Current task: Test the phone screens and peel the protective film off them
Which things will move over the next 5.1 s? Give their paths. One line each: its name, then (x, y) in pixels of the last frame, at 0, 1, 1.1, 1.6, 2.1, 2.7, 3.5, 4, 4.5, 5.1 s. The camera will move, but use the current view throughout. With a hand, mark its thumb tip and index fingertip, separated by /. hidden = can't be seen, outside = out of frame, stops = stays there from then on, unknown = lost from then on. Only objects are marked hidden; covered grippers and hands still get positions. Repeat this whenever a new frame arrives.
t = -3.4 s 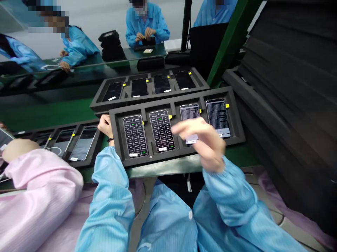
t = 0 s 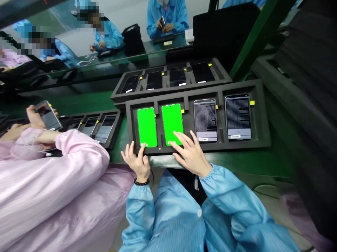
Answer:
smartphone: (147, 127) (147, 127) (147, 127) (147, 127) (147, 127) (144, 145) (191, 201) (200, 228) (202, 201) (211, 215)
clear protective film with yellow tab: (147, 127) (147, 127) (147, 127) (147, 127) (147, 127) (144, 145) (204, 235) (207, 230) (209, 226) (206, 226)
left hand: (146, 156)/(143, 144) (144, 156)/(138, 143) (144, 156)/(135, 144) (142, 155)/(135, 143) (144, 132)/(133, 124) (138, 147)/(142, 137) (182, 197)/(183, 180) (186, 217)/(186, 190) (190, 203)/(191, 183) (184, 185)/(199, 171)
right hand: (173, 153)/(168, 142) (173, 152)/(168, 139) (174, 152)/(168, 138) (175, 152)/(169, 136) (176, 151)/(172, 136) (196, 152)/(188, 148) (223, 248)/(218, 236) unknown

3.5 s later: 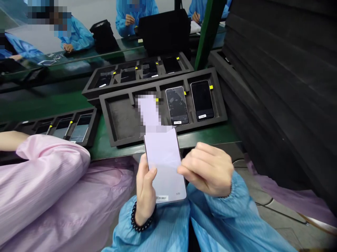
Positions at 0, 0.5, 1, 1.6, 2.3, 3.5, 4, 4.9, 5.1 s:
smartphone: (165, 166) (169, 179) (172, 163) (177, 169) (177, 169) (101, 109) (124, 119) stops
smartphone: (149, 114) (149, 114) (149, 114) (149, 114) (149, 114) (149, 114) (149, 114) (150, 113) (156, 125)
clear protective film with yellow tab: (166, 175) (168, 172) (171, 170) (164, 167) (157, 171) (101, 109) (124, 119) stops
clear protective film with yellow tab: (149, 114) (149, 114) (149, 114) (149, 114) (149, 114) (149, 114) (149, 114) (150, 113) (156, 125)
left hand: (155, 163)/(157, 152) (156, 172)/(159, 157) (162, 166)/(164, 153) (155, 152)/(170, 142) (154, 149)/(171, 145) (103, 113)/(98, 106) (111, 110)/(103, 103) (152, 113)/(148, 104) (151, 116)/(153, 111)

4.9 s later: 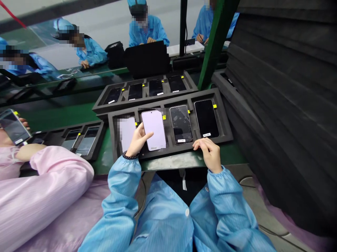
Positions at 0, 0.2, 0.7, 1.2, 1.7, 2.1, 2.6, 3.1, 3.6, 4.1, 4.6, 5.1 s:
smartphone: (154, 130) (158, 143) (176, 186) (177, 199) (178, 203) (178, 204) (185, 190) (187, 190) (186, 191) (188, 189) (185, 188) (144, 128)
clear protective film with yellow tab: (154, 130) (158, 143) (176, 186) (178, 213) (178, 223) (178, 227) (183, 190) (160, 179) (149, 177) (144, 166) (150, 162) (144, 128)
left hand: (155, 133)/(152, 122) (154, 138)/(157, 131) (166, 175)/(166, 159) (165, 185)/(168, 167) (164, 188)/(166, 168) (165, 190)/(168, 169) (178, 179)/(180, 163) (172, 172)/(182, 164) (169, 173)/(180, 164) (168, 171)/(182, 165) (165, 170)/(182, 168) (139, 128)/(141, 121)
right hand: (200, 141)/(196, 152) (202, 144)/(194, 155) (185, 165)/(188, 172) (202, 226)/(201, 218) (202, 233)/(204, 225) (206, 239)/(207, 231) (185, 162)/(186, 170) (195, 138)/(177, 149) (188, 138)/(175, 147) (185, 138)/(175, 145) (181, 135)/(173, 143) (207, 146)/(200, 144)

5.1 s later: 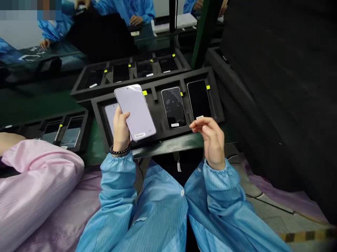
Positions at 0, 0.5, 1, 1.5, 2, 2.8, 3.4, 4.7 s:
smartphone: (135, 113) (145, 116) stops
clear protective film with yellow tab: (135, 113) (145, 116) stops
left hand: (130, 112)/(130, 105) (130, 111)/(124, 103) (118, 139)/(106, 131) (116, 139)/(103, 130) (114, 139)/(102, 130) (113, 139)/(103, 131) (116, 139)/(103, 131) (121, 130)/(117, 118)
right hand: (202, 126)/(195, 124) (177, 126)/(172, 127) (149, 141)/(143, 134) (149, 142)/(142, 132) (149, 141)/(142, 130) (150, 140)/(143, 129) (150, 140)/(143, 130) (154, 121)/(150, 113)

